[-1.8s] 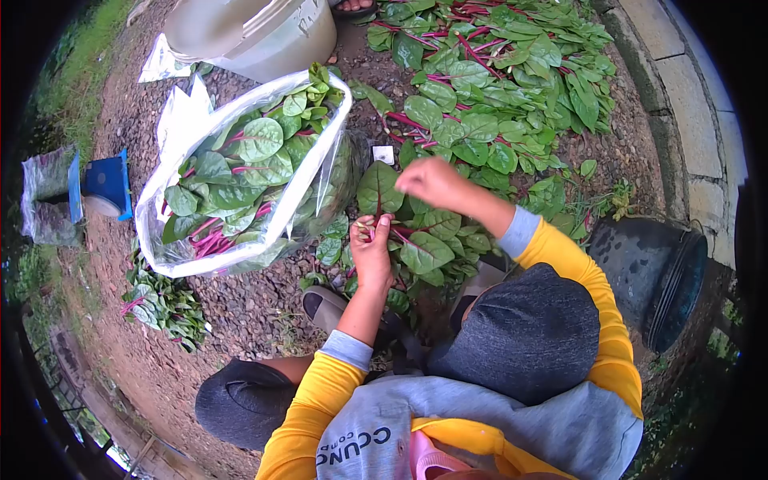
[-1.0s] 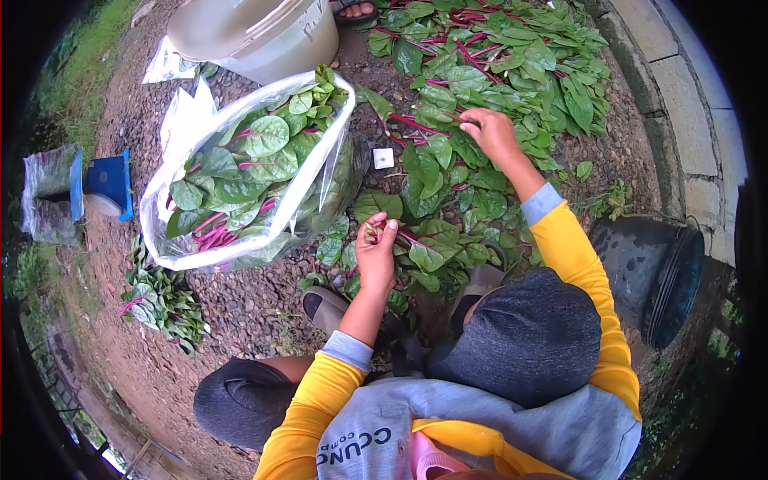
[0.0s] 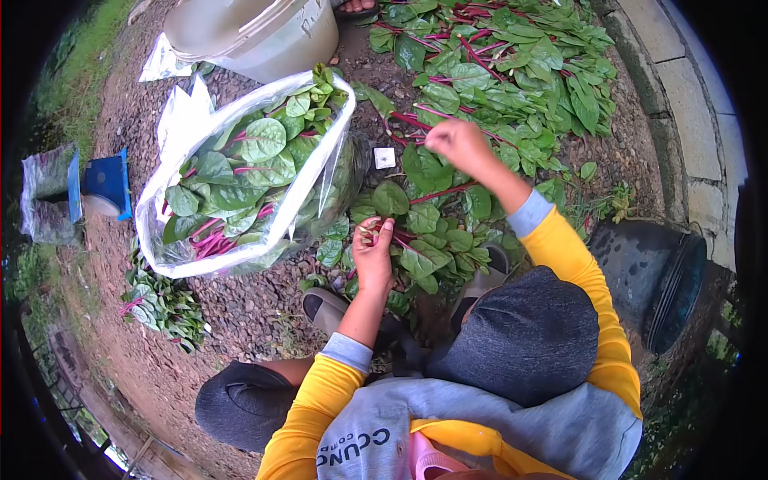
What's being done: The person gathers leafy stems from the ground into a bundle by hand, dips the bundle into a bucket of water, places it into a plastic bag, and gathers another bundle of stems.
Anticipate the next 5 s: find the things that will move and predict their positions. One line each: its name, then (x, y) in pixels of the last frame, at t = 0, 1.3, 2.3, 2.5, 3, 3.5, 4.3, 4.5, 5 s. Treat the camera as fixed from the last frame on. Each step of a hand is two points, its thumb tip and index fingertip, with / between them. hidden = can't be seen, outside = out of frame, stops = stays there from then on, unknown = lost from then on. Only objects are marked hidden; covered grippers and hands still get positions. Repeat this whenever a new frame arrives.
right hand: (429, 144)/(431, 141) (455, 177)/(446, 176) (456, 186)/(453, 187) (478, 166)/(476, 165) (471, 162)/(472, 155) (439, 173)/(446, 170) (419, 235)/(419, 228) (450, 198)/(451, 189) (462, 185)/(464, 175)

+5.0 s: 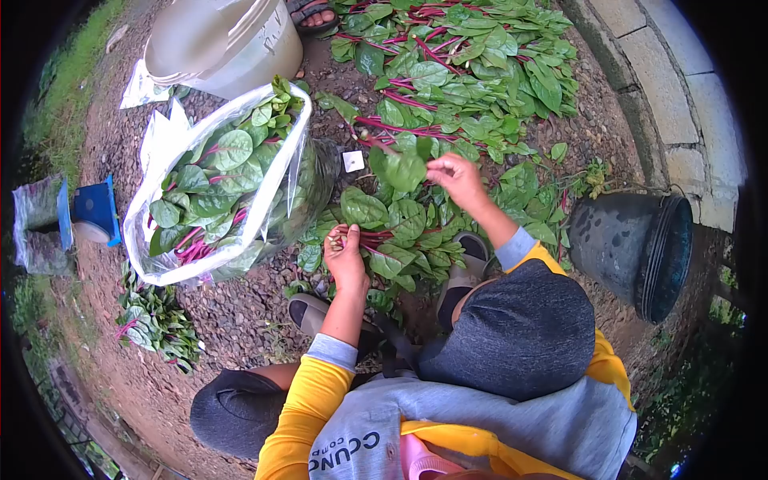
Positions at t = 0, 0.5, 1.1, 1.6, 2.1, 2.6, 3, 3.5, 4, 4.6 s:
right hand: (427, 176)/(428, 167) (409, 226)/(406, 220) (413, 151)/(413, 148) (413, 131)/(412, 122) (406, 228)/(394, 220) (399, 190)/(395, 183) (398, 141)/(395, 139) (405, 175)/(396, 166) (396, 231)/(388, 224) (414, 178)/(409, 174)

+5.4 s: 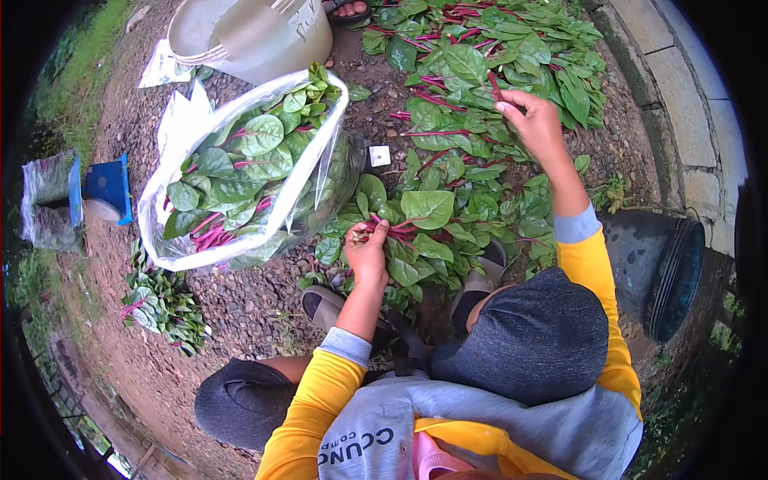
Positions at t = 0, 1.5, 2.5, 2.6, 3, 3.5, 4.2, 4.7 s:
bundle of red-stemmed leafy greens: (418, 238) (415, 232) (689, 274) (680, 264) (654, 243) (660, 245) (698, 275) (712, 279)
left hand: (383, 221)/(368, 226) (382, 208)/(388, 208) (442, 220)/(439, 209) (441, 222)/(437, 214) (431, 219)/(426, 214) (443, 203)/(435, 196) (424, 164)/(418, 127) (143, 233)/(139, 212)
right hand: (499, 105)/(498, 92) (415, 249)/(411, 209) (696, 272)/(705, 267) (681, 266)/(688, 259) (640, 241)/(643, 241) (647, 243)/(648, 240) (711, 274)/(716, 272) (734, 276)/(736, 282)

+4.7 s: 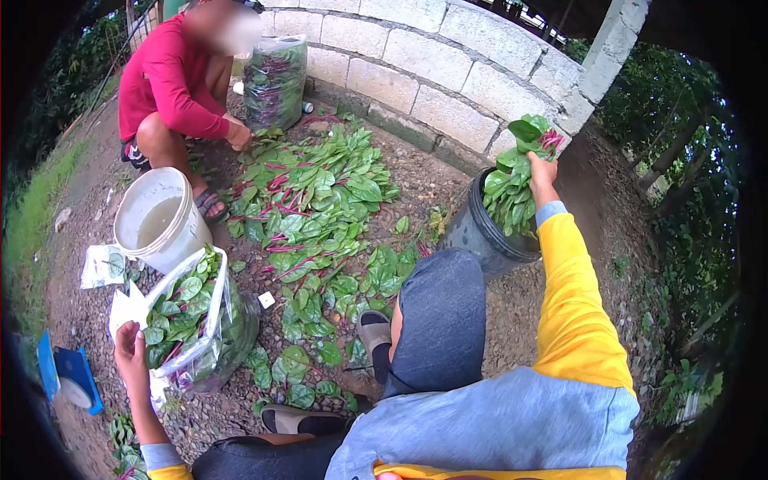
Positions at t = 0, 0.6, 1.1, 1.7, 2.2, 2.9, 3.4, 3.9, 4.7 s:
bundle of red-stemmed leafy greens: (521, 178) (525, 172) (533, 173) (535, 169) (533, 166) (530, 176) (524, 187) (531, 180) (440, 97)
left hand: (138, 334)/(133, 324) (155, 336)/(149, 326) (158, 337)/(154, 325) (159, 339)/(154, 327) (159, 339)/(154, 328) (158, 340)/(154, 330) (158, 343)/(153, 332) (155, 352)/(146, 343) (150, 355)/(145, 361)
right hand: (529, 152)/(541, 151) (534, 147)/(547, 145) (544, 151)/(557, 151) (546, 147)/(560, 147) (543, 144)/(555, 142) (535, 163)/(549, 154) (528, 167)/(542, 159) (536, 157)/(545, 146) (455, 70)/(460, 57)

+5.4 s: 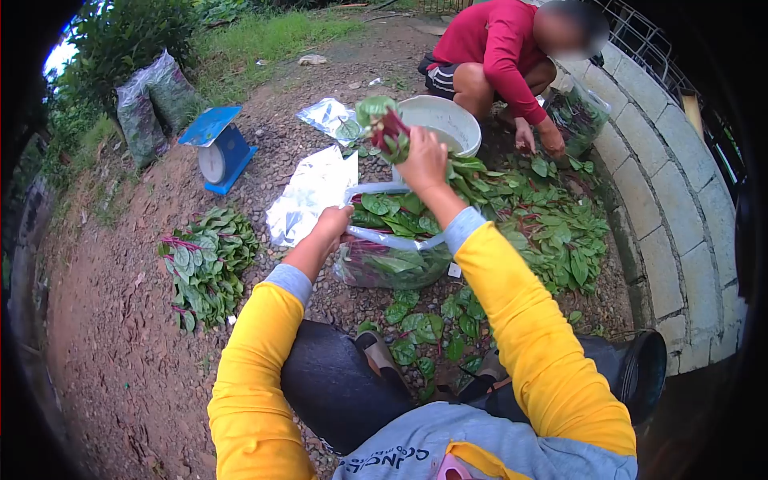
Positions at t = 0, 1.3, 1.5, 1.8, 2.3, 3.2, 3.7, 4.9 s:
bundle of red-stemmed leafy greens: (426, 156) (399, 216) (408, 223) (414, 220) (442, 222) (408, 220) (425, 220) hidden
left hand: (353, 206)/(352, 212) (327, 198)/(325, 193) (331, 199)/(329, 194) (327, 204)/(327, 199) (422, 248)/(423, 190) (435, 243)/(439, 241) (469, 246)/(477, 221) (479, 292)/(478, 287)
right hand: (400, 153)/(409, 134) (374, 253)/(364, 238) (369, 243)/(366, 237) (377, 243)/(370, 220) (472, 227)/(473, 232) (469, 211)/(469, 211) (539, 237)/(539, 230) (525, 295)/(526, 288)

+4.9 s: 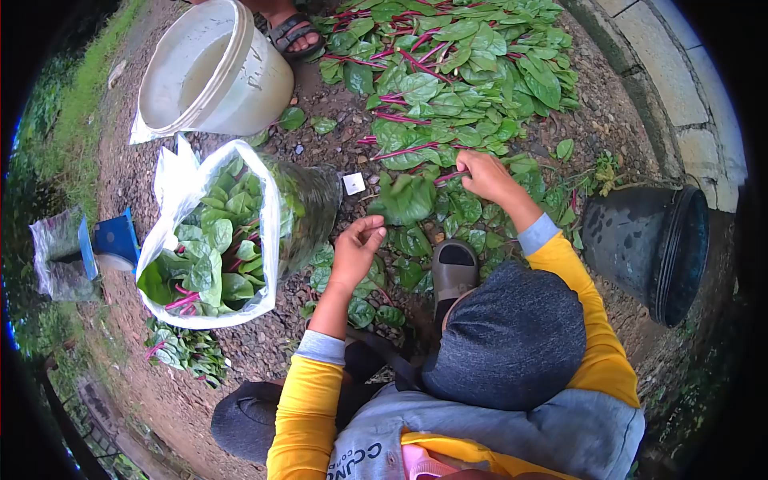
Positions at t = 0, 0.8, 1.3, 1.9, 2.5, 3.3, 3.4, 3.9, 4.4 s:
bundle of red-stemmed leafy greens: (426, 192) (401, 242) (402, 252) (402, 247) (401, 241) (398, 235) (398, 236) (400, 233) (394, 230)
left hand: (382, 231)/(380, 219) (356, 216)/(368, 214) (354, 214)/(376, 216) (365, 212)/(378, 205) (368, 216)/(380, 209) (368, 211)/(379, 203) (370, 213)/(378, 207) (371, 215)/(373, 208) (371, 213)/(367, 204)
right hand: (467, 177)/(464, 166) (423, 219)/(426, 214) (445, 168)/(443, 165) (423, 183)/(421, 178) (418, 175)/(419, 175) (417, 220)/(423, 213) (410, 236)/(415, 228) (415, 150)/(417, 147) (398, 224)/(398, 220)

